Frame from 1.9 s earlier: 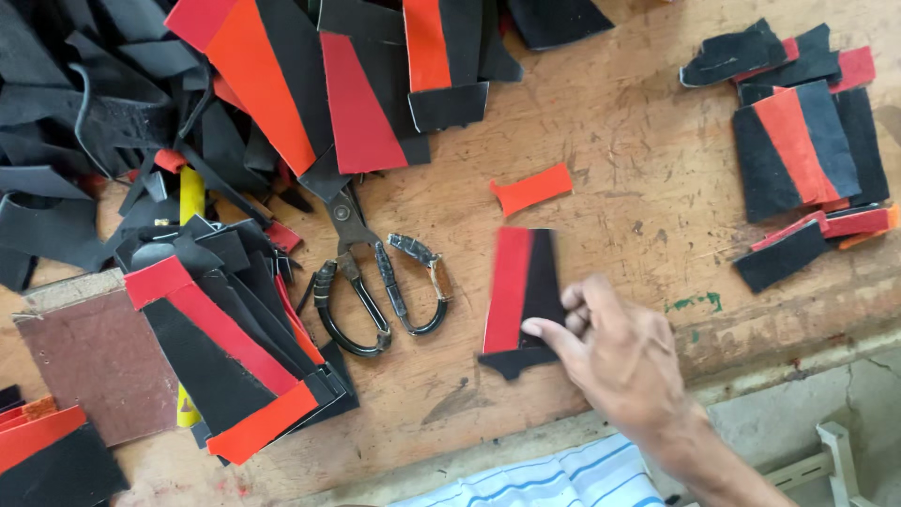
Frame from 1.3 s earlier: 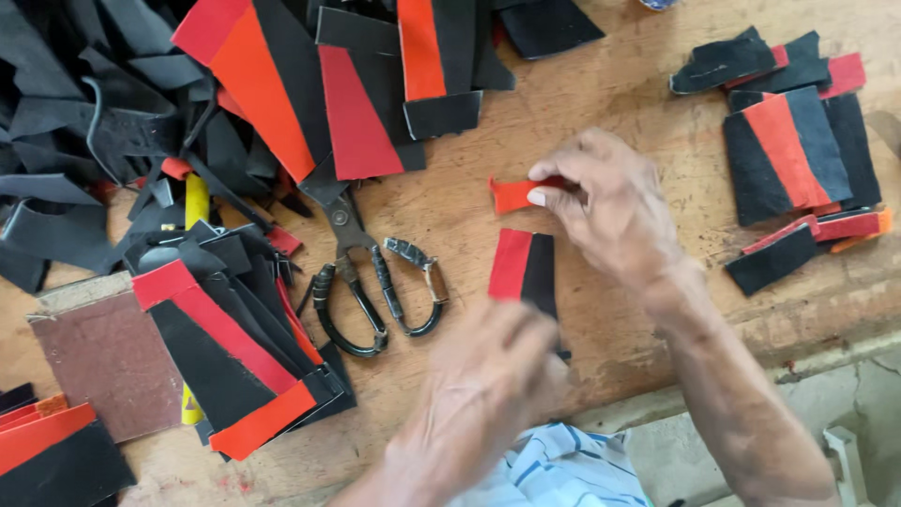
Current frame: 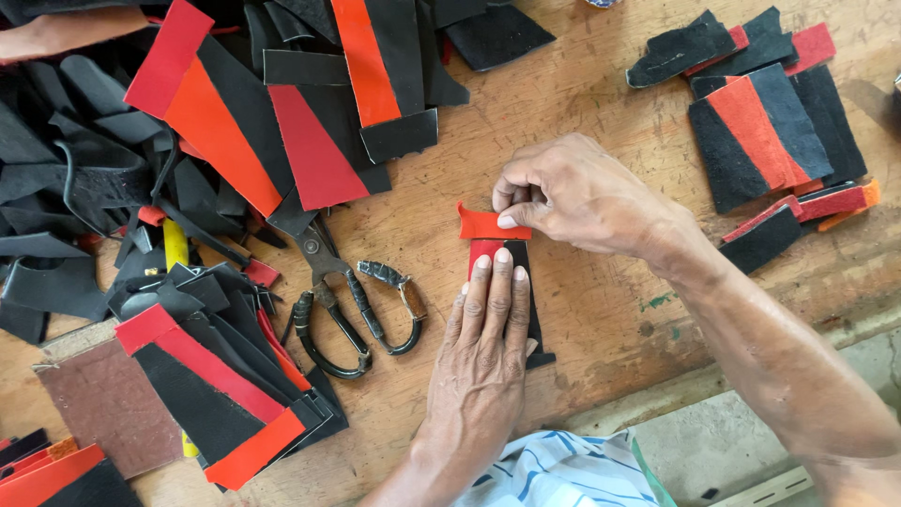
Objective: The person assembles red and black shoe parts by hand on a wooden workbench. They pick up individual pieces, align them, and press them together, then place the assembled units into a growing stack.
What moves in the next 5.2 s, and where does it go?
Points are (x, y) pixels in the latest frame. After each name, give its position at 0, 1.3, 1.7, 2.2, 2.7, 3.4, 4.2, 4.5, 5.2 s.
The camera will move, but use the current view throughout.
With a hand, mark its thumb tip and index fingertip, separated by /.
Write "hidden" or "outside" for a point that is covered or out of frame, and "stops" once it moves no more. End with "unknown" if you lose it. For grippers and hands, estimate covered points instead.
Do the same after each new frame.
red and black leather panel: (507, 293) (507, 331) (534, 322) (532, 320) (530, 301) (470, 355) (465, 349) (465, 346) (484, 324)
small orange leather strip: (496, 225) (485, 259) (474, 283) (463, 312) (485, 223) (530, 314) (524, 308) (527, 306) (540, 276)
left hand: (529, 339)/(518, 271) (501, 281)/(486, 257) (495, 308)/(492, 295) (475, 289)/(487, 301) (480, 315)/(470, 256) (499, 346)/(507, 326) (495, 334)/(501, 323) (498, 332)/(500, 322) (504, 294)/(507, 282)
right hand: (506, 220)/(508, 206) (596, 291)/(592, 252) (532, 305)/(529, 290) (506, 306)/(512, 295) (524, 254)/(524, 251) (528, 318)/(517, 298) (523, 325)/(517, 292) (522, 319)/(519, 293) (535, 266)/(529, 255)

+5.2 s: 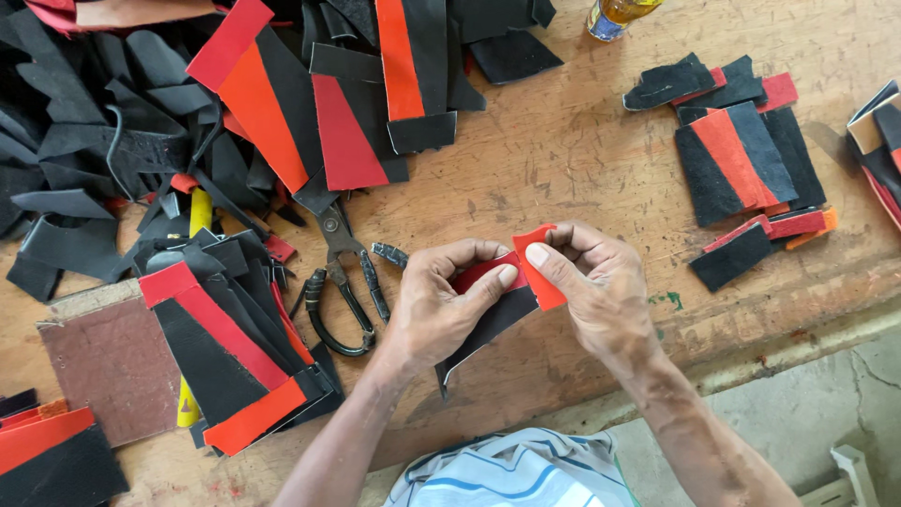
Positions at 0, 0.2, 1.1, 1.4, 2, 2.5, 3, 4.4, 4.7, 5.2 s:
red and black leather panel: (486, 310) (484, 310) (483, 318) (482, 318) (477, 329) (503, 311) (368, 309) (221, 334) stops
small orange leather strip: (541, 268) (541, 267) (519, 261) (524, 258) (517, 263) (505, 244) (348, 161) (192, 287) stops
orange and black leather panel: (745, 156) (745, 156) (745, 156) (745, 156) (745, 156) (745, 156) (745, 156) (745, 145) (737, 142) (650, 212)
left hand: (510, 272)/(513, 264) (509, 271)/(511, 265) (500, 271)/(501, 268) (503, 276)/(503, 254) (512, 286)/(506, 247) (484, 255)/(487, 261) (69, 482)/(71, 433) (559, 310)/(565, 266) (589, 245)/(595, 224) (574, 237)/(579, 209)
right hand: (538, 252)/(533, 244) (537, 249)/(533, 243) (521, 263)/(520, 252) (531, 269)/(527, 284) (525, 284)/(532, 282) (547, 301)/(540, 256) (374, 343)/(360, 279) (737, 186)/(769, 156) (715, 188)/(755, 160) (658, 221)/(686, 200)

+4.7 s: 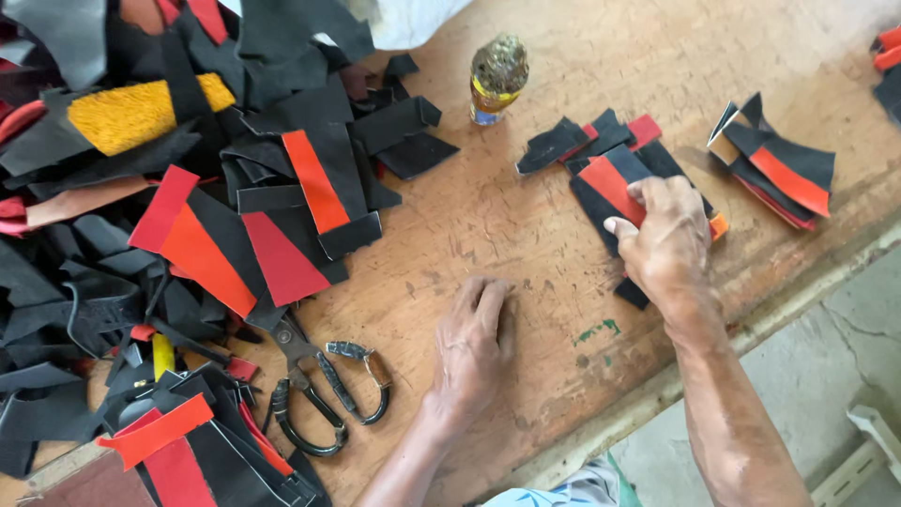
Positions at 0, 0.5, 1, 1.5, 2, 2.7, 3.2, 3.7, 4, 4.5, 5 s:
orange and black leather panel: (619, 180) (560, 259) (509, 312) (509, 312) (502, 303) (507, 304) (516, 314) (511, 307) (511, 312) (520, 322) (507, 318)
notched black leather piece: (552, 145) (552, 145) (552, 145) (543, 154) (498, 220) (459, 263) stops
rectangular black leather piece: (633, 292) (633, 292) (633, 292) (633, 292) (633, 292) (633, 292) (652, 269) (641, 277) (624, 306) (591, 349) (556, 375)
left hand: (510, 303)/(509, 285) (496, 300)/(491, 276) (477, 294)/(465, 271) (475, 301)/(467, 277) (543, 364)/(543, 320) (541, 353)/(539, 307) (549, 361)/(547, 315) (548, 354)/(531, 314) (518, 350)/(543, 308) (503, 349)/(544, 317) (491, 363)/(542, 327)
right hand: (611, 223)/(634, 195) (567, 266)/(584, 244) (567, 193)/(586, 179) (533, 160)/(558, 145) (495, 214)/(499, 197) (637, 252)/(631, 234) (640, 285)/(672, 238) (644, 272)/(662, 261) (611, 322)/(631, 308) (595, 379)/(614, 334) (558, 403)/(581, 365)

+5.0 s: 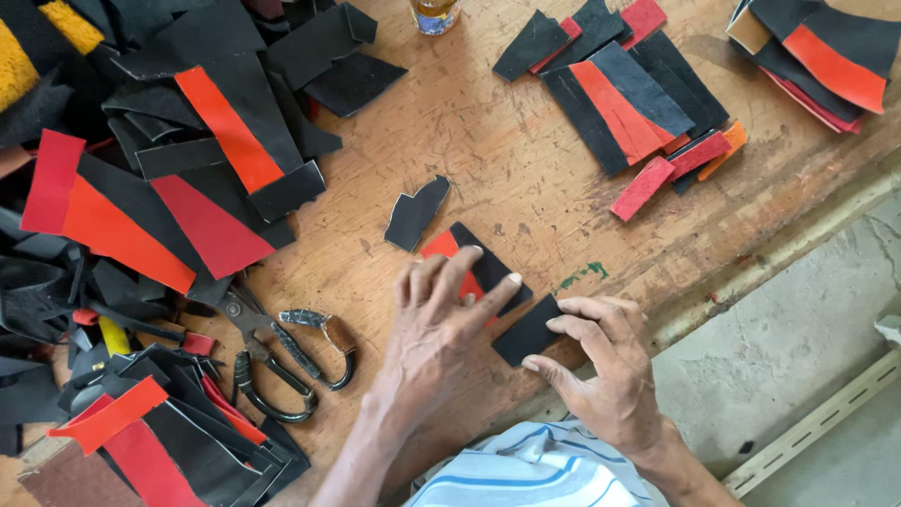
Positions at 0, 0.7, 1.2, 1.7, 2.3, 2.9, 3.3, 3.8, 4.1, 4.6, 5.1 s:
orange and black leather panel: (476, 272) (464, 278) (464, 278) (464, 278) (464, 278) (462, 269) (479, 258) (445, 292) (432, 299) (426, 308) (424, 310)
notched black leather piece: (417, 214) (417, 214) (417, 214) (411, 217) (424, 214) (429, 200) (485, 163) (505, 223) (490, 245) (488, 258) (480, 263)
rectangular black leather piece: (531, 331) (499, 342) (502, 337) stops
left hand: (457, 323)/(511, 282) (454, 331)/(486, 294) (443, 341)/(485, 298) (458, 343)/(484, 292) (462, 338)/(481, 292) (463, 296)/(393, 264) (479, 269)/(433, 222) (437, 270)/(449, 248) (424, 287)/(430, 264) (430, 291)/(431, 269) (424, 291)/(432, 274)
right hand: (529, 363)/(554, 323) (501, 371)/(530, 337) (505, 370)/(534, 334) (414, 207)/(390, 165) (421, 203)/(403, 188) (431, 207)/(433, 182) (466, 164)/(458, 156) (479, 212)/(474, 219) (466, 250)/(459, 242) (462, 258)/(455, 252) (450, 266)/(446, 259)

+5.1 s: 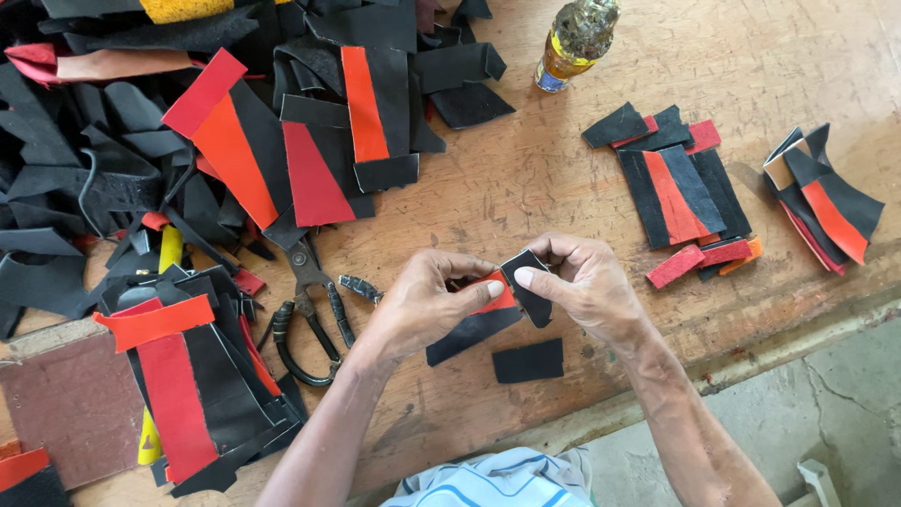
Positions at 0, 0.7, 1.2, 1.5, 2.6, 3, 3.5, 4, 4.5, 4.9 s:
orange and black leather panel: (474, 311) (472, 311) (475, 310) (473, 310) (477, 313) (478, 315) (520, 303) (539, 310) stops
notched black leather piece: (528, 287) (525, 288) (524, 284) (524, 287) (527, 285) (526, 284) (483, 256) (489, 272) stops
left hand: (499, 289)/(500, 279) (497, 288)/(500, 278) (497, 294)/(501, 274) (496, 289)/(496, 265) (497, 286)/(497, 276) (495, 288)/(496, 284) (483, 268)/(479, 234) (503, 282)/(508, 253) stops
right hand: (522, 276)/(516, 270) (518, 277)/(512, 271) (516, 273)/(509, 267) (517, 283)/(509, 269) (524, 269)/(513, 269) (511, 269)/(509, 262) (520, 295)/(514, 277) (523, 284)/(524, 289) (524, 276)/(524, 282) (521, 277)/(522, 281)

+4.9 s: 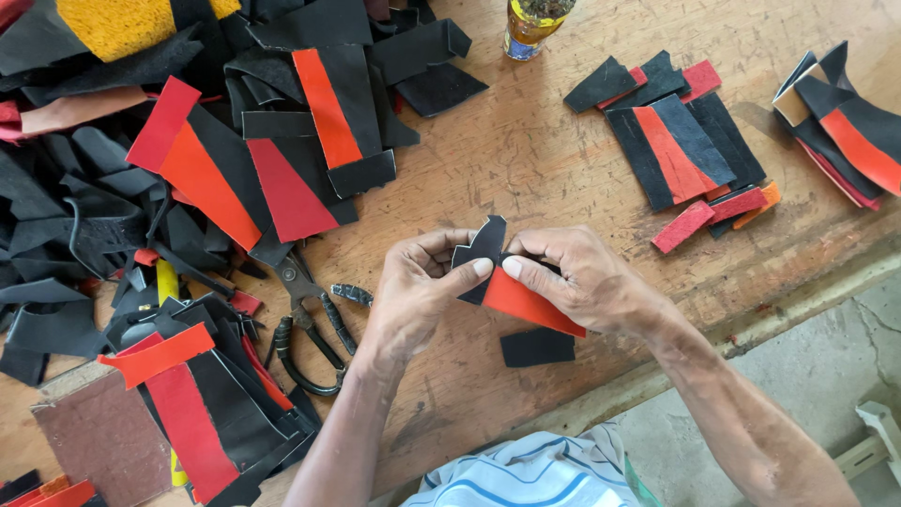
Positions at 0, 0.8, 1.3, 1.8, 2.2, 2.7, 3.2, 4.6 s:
orange and black leather panel: (535, 293) (523, 304) (515, 274) stops
notched black leather piece: (479, 259) (493, 228) (507, 208) stops
left hand: (488, 266)/(487, 240) (482, 254)/(461, 197) (468, 249)/(464, 200) (508, 330)/(538, 299) (522, 330)/(544, 300) (515, 328)/(545, 299) (488, 323)/(545, 300) (485, 322)/(544, 299)
right hand: (508, 265)/(511, 268) (522, 278)/(506, 267) (552, 264)/(563, 230) (559, 360)/(557, 318) (547, 362)/(570, 311) (547, 363)/(581, 297) (549, 355)/(582, 295) (550, 353)/(583, 293)

